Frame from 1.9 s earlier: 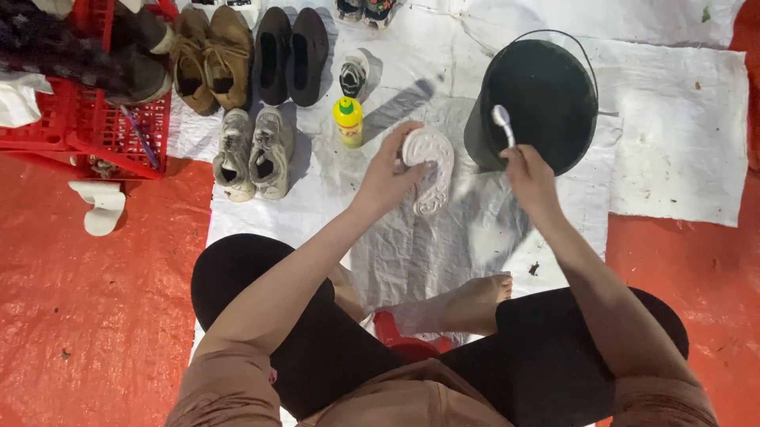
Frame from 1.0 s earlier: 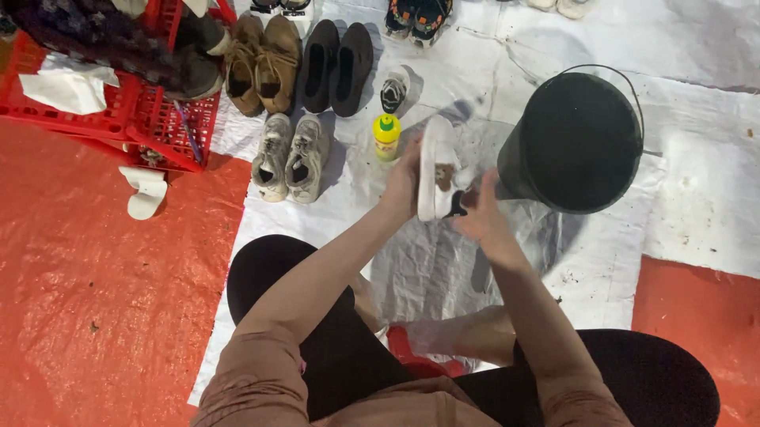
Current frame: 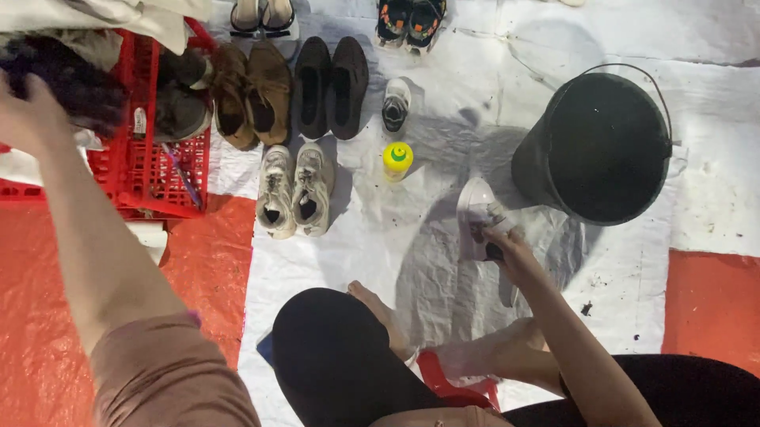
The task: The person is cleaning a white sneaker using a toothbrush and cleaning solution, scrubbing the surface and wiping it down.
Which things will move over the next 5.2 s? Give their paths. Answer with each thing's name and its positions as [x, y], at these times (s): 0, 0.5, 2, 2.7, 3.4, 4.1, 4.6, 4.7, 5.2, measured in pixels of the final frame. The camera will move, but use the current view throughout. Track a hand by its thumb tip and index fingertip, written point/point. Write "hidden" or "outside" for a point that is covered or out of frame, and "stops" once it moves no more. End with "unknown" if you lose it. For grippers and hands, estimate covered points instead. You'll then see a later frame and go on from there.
white sneaker with bear patch: [481, 219] [489, 218] [590, 210] [530, 243] [606, 230] [514, 213] [535, 238] [537, 241] [499, 195]
dark checkered cloth: [62, 83] hidden [584, 309] [523, 293] [557, 287] [522, 302] [607, 230] [601, 236] [540, 303]
right hand: [484, 230]/[489, 227] [508, 270]/[490, 235] [589, 247]/[592, 225] [544, 308]/[546, 272] [597, 254]/[599, 233] [552, 238]/[554, 223] [595, 231]/[602, 198] [582, 244]/[601, 212] [542, 250]/[540, 233]

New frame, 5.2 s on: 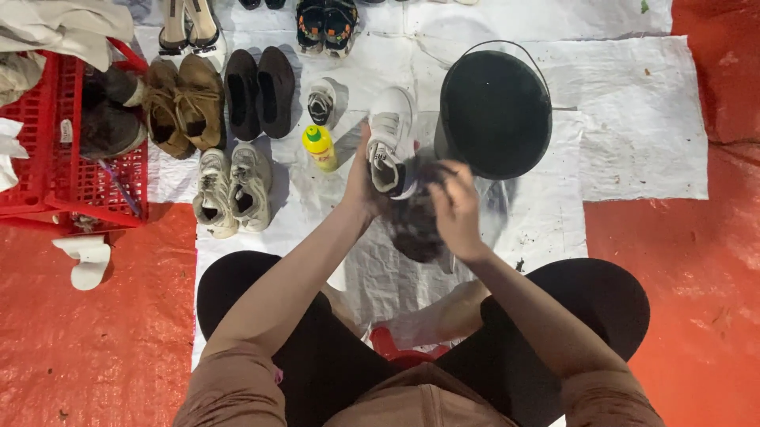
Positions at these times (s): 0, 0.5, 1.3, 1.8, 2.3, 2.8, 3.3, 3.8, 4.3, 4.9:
white sneaker with bear patch: [391, 142] [389, 150] [388, 148] [380, 148] [395, 164] [410, 160] [432, 190] [430, 194] [441, 176] [439, 166]
dark checkered cloth: [419, 213] [408, 197] [414, 217] [414, 184] [440, 207] [455, 194] [447, 181] [443, 240] [429, 237] [417, 214]
left hand: [373, 124]/[403, 127] [370, 131]/[402, 138] [371, 126]/[394, 131] [368, 125]/[362, 139] [353, 128]/[381, 133] [395, 141]/[391, 144] [432, 173]/[434, 192] [420, 161]/[409, 179] [439, 199]/[431, 174] [445, 183]/[422, 167]
right hand: [434, 183]/[431, 169] [414, 188]/[412, 166] [416, 188]/[420, 169] [400, 196]/[407, 187] [436, 205]/[445, 184] [485, 159]/[487, 149] [454, 162]/[448, 142] [427, 202]/[446, 166] [489, 144]/[451, 134] [480, 172]/[456, 147]

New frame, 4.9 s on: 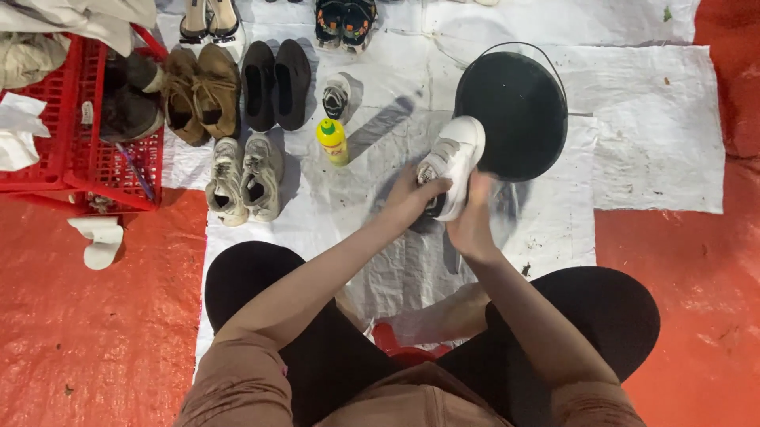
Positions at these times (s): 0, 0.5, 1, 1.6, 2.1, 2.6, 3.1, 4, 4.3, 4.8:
white sneaker with bear patch: [451, 167] [483, 157] [452, 174] [468, 151] [464, 146] [478, 166] [444, 180] [498, 174] stops
dark checkered cloth: [427, 213] [429, 218] [424, 158] [461, 202] [456, 163] [415, 187] [423, 162] [17, 95] [76, 98] [76, 98]
left hand: [457, 184]/[435, 168] [447, 206]/[440, 179] [421, 170]/[423, 160] [457, 217]/[448, 212] [452, 212]/[454, 179] [417, 165]/[420, 148] [420, 162]/[424, 136] [46, 113]/[2, 94] [212, 288]/[185, 273] [226, 334]/[195, 336]
right hand: [493, 174]/[470, 149] [479, 152]/[465, 143] [466, 161]/[434, 154] [496, 144]/[475, 134] [468, 184]/[456, 157] [501, 168]/[477, 157] [450, 195]/[456, 171] [491, 177]/[492, 161] [513, 170]/[502, 161] [517, 173]/[501, 164]

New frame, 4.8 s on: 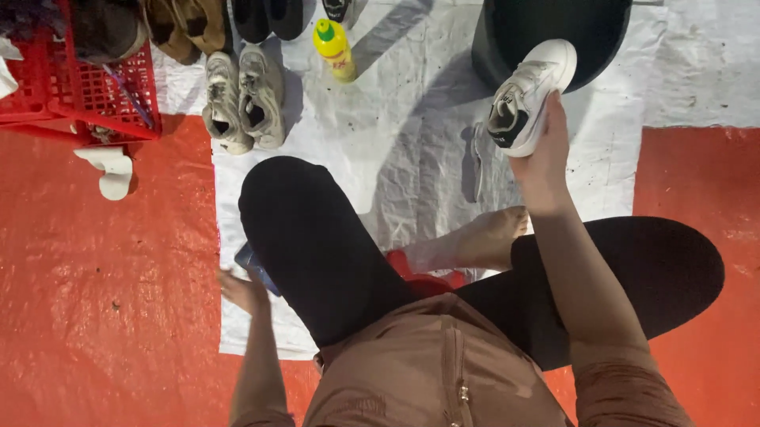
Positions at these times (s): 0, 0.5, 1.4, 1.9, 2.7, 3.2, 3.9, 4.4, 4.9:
white sneaker with bear patch: [530, 98] [516, 102] [439, 89] [415, 82] [440, 98] [441, 96] [436, 96] [434, 93] [431, 101]
white and purple toothbrush: [477, 161] [477, 161] [477, 161] [477, 167] [501, 60] [492, 68] [474, 75] [493, 57] [510, 41]
left hand: [243, 264]/[213, 266] [111, 113]/[49, 109] [407, 56]/[455, 68] [387, 25]/[395, 34] [436, 58]/[433, 58] [444, 65]/[438, 60] [443, 81]/[437, 53] [436, 68]/[429, 50] [420, 55]/[430, 61]
right hand: [556, 90]/[537, 78] [538, 98]/[516, 83] [490, 80]/[479, 65] [482, 181]/[486, 174] [516, 73]/[508, 68] [503, 75]/[499, 79] [490, 84]/[486, 90] [501, 80]/[495, 88] [520, 67]/[506, 79]

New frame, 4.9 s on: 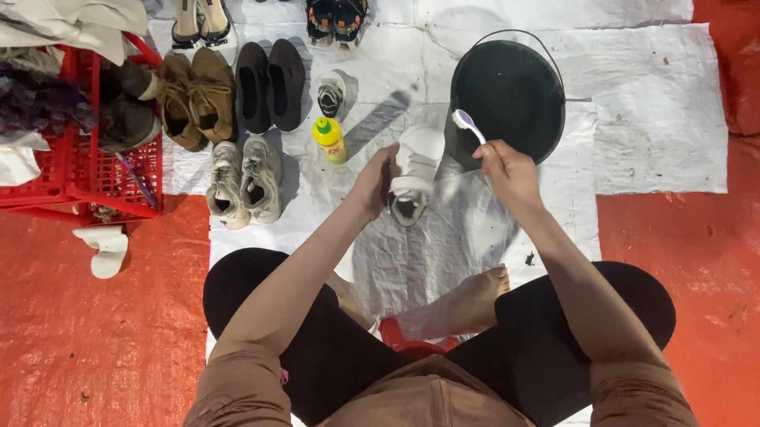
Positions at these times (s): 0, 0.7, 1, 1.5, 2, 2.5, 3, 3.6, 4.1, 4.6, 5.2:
white sneaker with bear patch: [414, 176] [404, 171] [403, 171] [403, 168] [406, 169] [411, 173] [411, 173] [398, 162] stops
white and purple toothbrush: [474, 130] [453, 148] [454, 145] [451, 148] [452, 151] [458, 148] [458, 148] [434, 181] stops
left hand: [404, 141]/[411, 145] [388, 130]/[422, 154] [394, 132]/[426, 158] [389, 131]/[418, 144] [397, 128]/[413, 151] [412, 154]/[406, 140] [409, 155]/[408, 142] [395, 138]/[409, 141] [398, 141]/[414, 150] stops
right hand: [484, 149]/[474, 158] [465, 154]/[462, 176] [463, 153]/[458, 167] [458, 158]/[458, 173] [466, 157]/[458, 172] [471, 154]/[462, 169] [471, 154]/[461, 169] [449, 176]/[446, 185] stops

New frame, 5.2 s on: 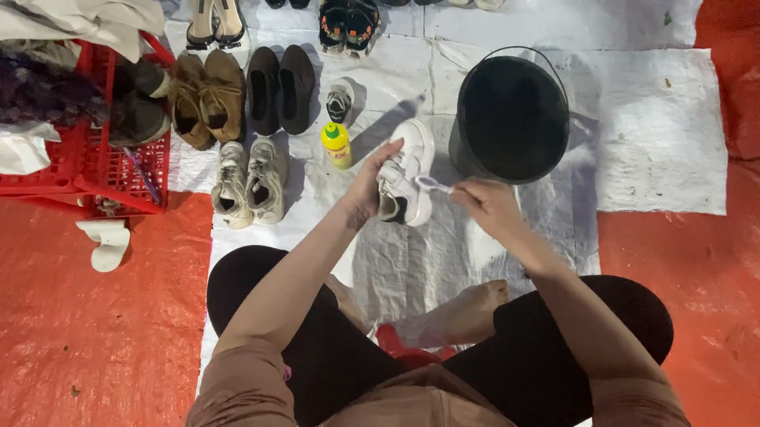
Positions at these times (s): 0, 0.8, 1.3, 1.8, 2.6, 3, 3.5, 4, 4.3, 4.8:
white sneaker with bear patch: [406, 173] [409, 178] [405, 173] [406, 179] [435, 184] [440, 187] [431, 184] [425, 180] [427, 183] [433, 182]
white and purple toothbrush: [441, 186] [450, 170] [438, 185] [464, 154] [457, 156] [475, 154] [464, 169] [457, 172] [478, 144] [484, 142]
left hand: [403, 144]/[421, 156] [403, 143]/[423, 160] [397, 138]/[421, 155] [408, 131]/[419, 159] [430, 162]/[428, 145] [443, 170]/[435, 153] [440, 177]/[432, 147] [431, 178]/[419, 140] [437, 190]/[427, 142] [440, 191]/[433, 146]
right hand: [456, 186]/[456, 195] [458, 177]/[459, 183] [449, 185]/[452, 196] [473, 165]/[467, 176] [447, 179]/[453, 165] [466, 176]/[465, 161] [480, 167]/[467, 172] [466, 174]/[462, 179] [485, 154]/[479, 157] [492, 155]/[482, 165]

